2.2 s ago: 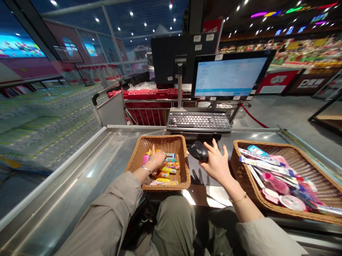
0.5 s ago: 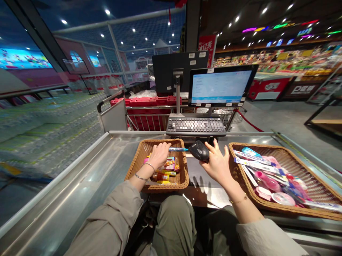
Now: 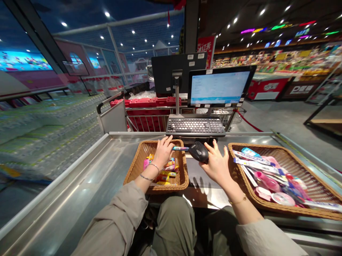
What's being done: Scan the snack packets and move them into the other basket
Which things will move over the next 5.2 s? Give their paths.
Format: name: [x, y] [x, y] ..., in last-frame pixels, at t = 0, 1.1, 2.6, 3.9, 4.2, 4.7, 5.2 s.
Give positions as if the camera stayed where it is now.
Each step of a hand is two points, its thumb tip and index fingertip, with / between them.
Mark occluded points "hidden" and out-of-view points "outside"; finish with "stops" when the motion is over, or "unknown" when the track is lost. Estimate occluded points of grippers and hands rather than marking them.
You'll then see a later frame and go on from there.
black handheld barcode scanner: [199, 151] [199, 153] [199, 152] [235, 149] [254, 151] [299, 159] [318, 168]
long blue-green snack stick: [179, 149] [186, 143] [188, 142] [208, 141] [220, 143] [242, 148] [259, 156]
left hand: [173, 150]/[175, 147] [180, 145]/[180, 143] [182, 144]/[183, 142] [204, 143]/[205, 138] [216, 143]/[217, 139] [235, 145]/[240, 143] [269, 151]/[272, 142]
right hand: [204, 161]/[202, 156] [204, 162]/[201, 156] [204, 162]/[202, 157] [236, 159]/[234, 153] [251, 159]/[253, 149] [288, 165]/[293, 159] [304, 173]/[309, 169]

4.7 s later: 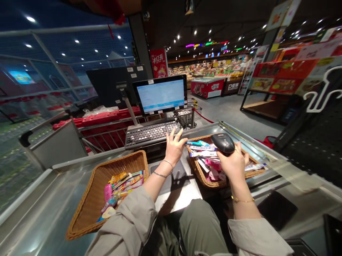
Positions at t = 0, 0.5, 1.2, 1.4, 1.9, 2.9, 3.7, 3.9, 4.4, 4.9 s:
black handheld barcode scanner: [223, 143] [234, 146] [192, 150] [177, 152] [158, 162] [155, 168] [153, 170] [153, 170] [155, 167] [154, 166]
long blue-green snack stick: [194, 144] [207, 147] [225, 151] stops
yellow snack tube: hidden hidden hidden hidden hidden hidden [133, 180] [133, 180] [131, 178] [127, 165]
left hand: [184, 144]/[188, 141] [208, 141]/[209, 133] [149, 159]/[147, 149] [136, 166]/[134, 156] [126, 178]/[127, 168] [134, 199]/[134, 190] [133, 199]/[135, 189] [133, 198]/[134, 190] [125, 182]/[125, 180] [121, 171]/[121, 168]
right hand: [218, 150]/[221, 144] [228, 152]/[231, 148] [190, 157]/[193, 146] [177, 160]/[177, 152] [160, 169]/[160, 164] [159, 175]/[158, 170] [157, 177]/[156, 173] [157, 177]/[156, 172] [158, 175]/[157, 170] [158, 174]/[156, 169]

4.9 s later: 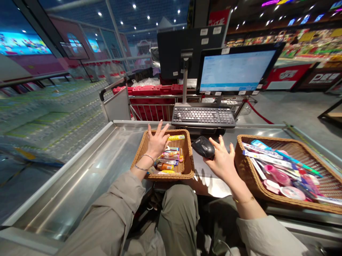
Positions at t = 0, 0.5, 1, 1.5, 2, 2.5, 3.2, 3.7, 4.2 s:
black handheld barcode scanner: [204, 147] [204, 145] [205, 144] [205, 144] [205, 144] [205, 144] [226, 143] [244, 143] [268, 146]
yellow snack tube: [176, 137] [183, 134] [185, 132] [185, 132] [185, 132] [185, 133] [201, 130] [213, 130] [228, 130]
left hand: [170, 141]/[170, 138] [176, 137]/[176, 134] [178, 136]/[178, 134] [178, 136]/[179, 134] [178, 135]/[179, 134] [178, 136]/[180, 134] [194, 133]/[195, 131] [205, 132]/[206, 129] [221, 131]/[221, 129]
right hand: [207, 156]/[205, 151] [208, 155]/[206, 149] [209, 154]/[207, 148] [209, 154]/[206, 147] [209, 154]/[207, 147] [209, 154]/[207, 146] [229, 154]/[226, 144] [244, 155]/[242, 144] [263, 154]/[266, 146]

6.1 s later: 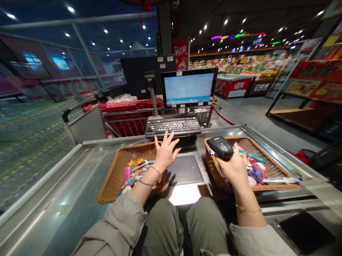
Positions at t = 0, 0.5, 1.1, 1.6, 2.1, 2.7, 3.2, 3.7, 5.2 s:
black handheld barcode scanner: [220, 147] [186, 151] [172, 159] [169, 161] [169, 162] [170, 161] [172, 160] [175, 158] [179, 157]
orange snack tube with yellow end: [139, 181] [139, 181] [139, 181] [139, 181] [139, 181] [138, 181] [139, 172] [135, 160] [148, 151]
left hand: [179, 148]/[180, 141] [151, 156]/[153, 150] [143, 177]/[147, 168] [141, 184]/[144, 180] [142, 188]/[145, 181] [141, 189]/[143, 181] [142, 180]/[144, 173] [143, 165]/[143, 160] [151, 154]/[156, 148]
right hand: [216, 154]/[218, 149] [187, 160]/[186, 151] [174, 167]/[173, 160] [174, 169]/[171, 163] [172, 169]/[170, 164] [174, 169]/[171, 165] [177, 167]/[174, 161] [178, 165]/[176, 158] [183, 166]/[180, 159]

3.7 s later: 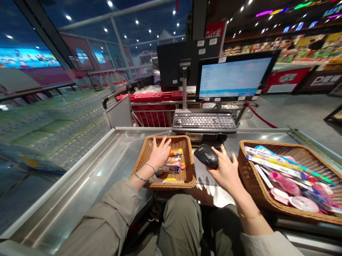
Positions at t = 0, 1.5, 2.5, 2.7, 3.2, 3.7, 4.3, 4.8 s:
black handheld barcode scanner: [206, 156] [212, 156] [215, 156] [215, 156] [215, 156] [216, 156] [221, 156] [237, 155]
orange snack tube with yellow end: [173, 152] [188, 145] [194, 141] [196, 141] [197, 140] [196, 140] [200, 139] [212, 138]
left hand: [170, 157]/[170, 152] [180, 148]/[185, 142] [188, 146]/[191, 137] [191, 146]/[192, 136] [191, 146]/[193, 136] [192, 146]/[194, 136] [195, 145]/[196, 135] [206, 143]/[208, 134]
right hand: [209, 165]/[207, 157] [216, 167]/[213, 159] [220, 167]/[217, 159] [221, 167]/[218, 159] [221, 167]/[217, 159] [221, 167]/[217, 157] [225, 167]/[223, 158] [239, 166]/[237, 156]

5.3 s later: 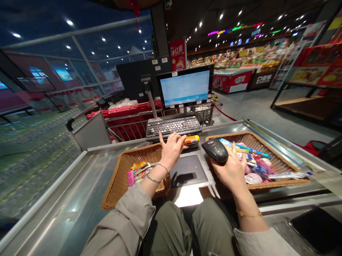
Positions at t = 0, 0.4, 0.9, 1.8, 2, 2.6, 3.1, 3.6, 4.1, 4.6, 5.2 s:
black handheld barcode scanner: [215, 150] [227, 149] [249, 151] [265, 154] [258, 154] [201, 156] [180, 166] [171, 170] [168, 172] [169, 171] [172, 169]
orange snack tube with yellow end: [190, 140] [201, 139] [216, 143] [238, 161] stops
left hand: [186, 145]/[186, 137] [196, 144]/[197, 135] [209, 145]/[213, 138] [229, 149]/[229, 137] [217, 151]/[216, 139] [160, 164]/[157, 151] [145, 177]/[146, 164] [137, 197]/[144, 183] [133, 202]/[142, 195] [142, 196]/[141, 197] [144, 176]/[148, 172]
right hand: [213, 158]/[215, 148] [222, 156]/[228, 147] [240, 157]/[246, 151] [253, 159]/[267, 154] [247, 160]/[258, 155] [201, 164]/[201, 155] [184, 173]/[181, 166] [176, 177]/[171, 171] [171, 178]/[169, 174] [172, 178]/[170, 173] [177, 176]/[173, 170]

